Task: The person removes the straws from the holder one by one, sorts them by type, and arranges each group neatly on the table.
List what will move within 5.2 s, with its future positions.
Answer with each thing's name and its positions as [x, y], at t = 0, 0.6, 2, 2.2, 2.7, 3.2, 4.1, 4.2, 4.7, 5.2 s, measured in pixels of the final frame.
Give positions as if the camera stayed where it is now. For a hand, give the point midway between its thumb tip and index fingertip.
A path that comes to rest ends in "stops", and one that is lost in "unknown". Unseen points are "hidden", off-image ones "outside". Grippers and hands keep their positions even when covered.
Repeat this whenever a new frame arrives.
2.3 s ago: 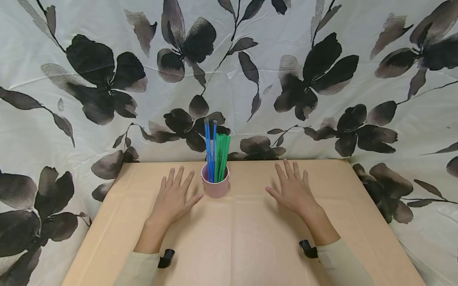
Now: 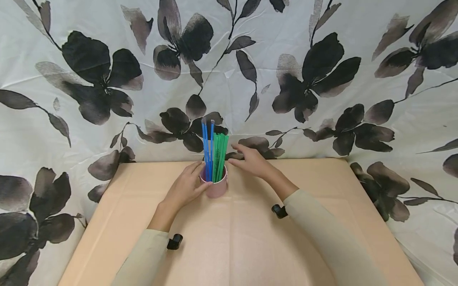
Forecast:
green wrapped straw: hidden [220, 163] [227, 151] [227, 148] [231, 143] [243, 157] [247, 176] [245, 180] [238, 191] [234, 200]
right hand: [229, 152] [220, 158] [226, 143] [227, 139] [235, 130] [250, 140] [249, 158] [247, 161] [238, 173] [233, 182]

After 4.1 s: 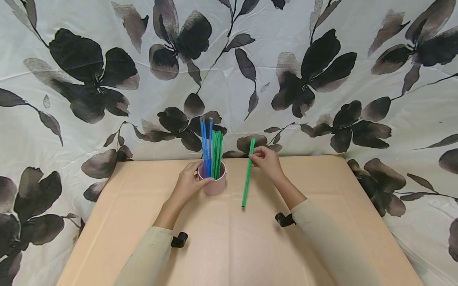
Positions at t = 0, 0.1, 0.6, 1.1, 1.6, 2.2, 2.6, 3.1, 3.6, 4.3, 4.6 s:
green wrapped straw: [248, 173] [246, 177] [238, 188] [235, 197] [233, 202] [235, 199] [234, 198] [232, 201] stops
right hand: [249, 155] [246, 158] [238, 170] [233, 179] [232, 184] [234, 182] [233, 180] [235, 175] [231, 163] [220, 152] [217, 153]

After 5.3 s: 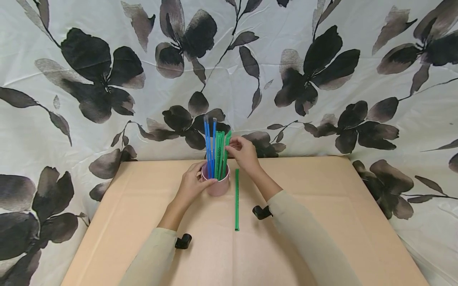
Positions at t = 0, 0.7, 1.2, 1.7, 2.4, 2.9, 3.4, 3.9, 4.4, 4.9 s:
green wrapped straw: [226, 154] [233, 140] [248, 128] [260, 139] [253, 169] [247, 188] [244, 193] stops
right hand: [225, 145] [236, 126] [253, 116] [263, 126] [256, 151] [248, 169] [243, 175] stops

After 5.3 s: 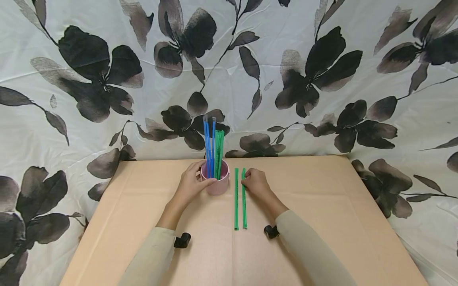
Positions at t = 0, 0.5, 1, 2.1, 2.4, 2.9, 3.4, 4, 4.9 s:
green wrapped straw: hidden hidden hidden [224, 154] [224, 156] [226, 154] [230, 150] [235, 145] [255, 163]
right hand: [243, 180] [243, 173] [236, 156] [221, 146] [222, 148] [224, 146] [227, 142] [235, 132] [258, 143]

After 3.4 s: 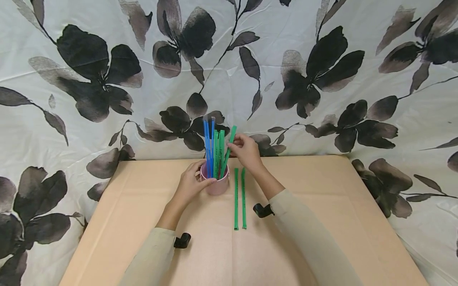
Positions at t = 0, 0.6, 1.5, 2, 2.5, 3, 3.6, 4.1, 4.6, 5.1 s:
green wrapped straw: [228, 151] [234, 146] [254, 164] [258, 185] [257, 197] [254, 200] [253, 204] [250, 205] stops
left hand: [209, 170] [210, 170] [206, 176] stops
right hand: [227, 142] [234, 133] [257, 144] [258, 165] [256, 176] [251, 182] [249, 186] [249, 187] [248, 187] [243, 176]

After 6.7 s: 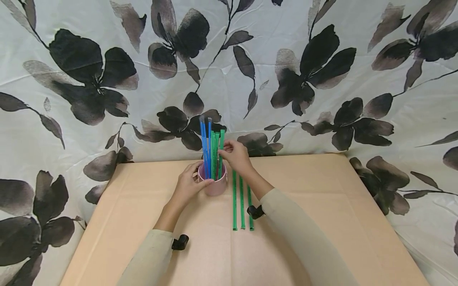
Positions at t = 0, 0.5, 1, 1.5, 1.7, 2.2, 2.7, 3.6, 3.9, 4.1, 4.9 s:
green wrapped straw: [221, 155] [226, 148] [235, 132] [253, 137] [259, 142] [266, 168] [264, 181] [261, 197] [259, 199] stops
right hand: [218, 148] [223, 140] [235, 121] [254, 122] [260, 129] [264, 153] [261, 164] [257, 180] [255, 183] stops

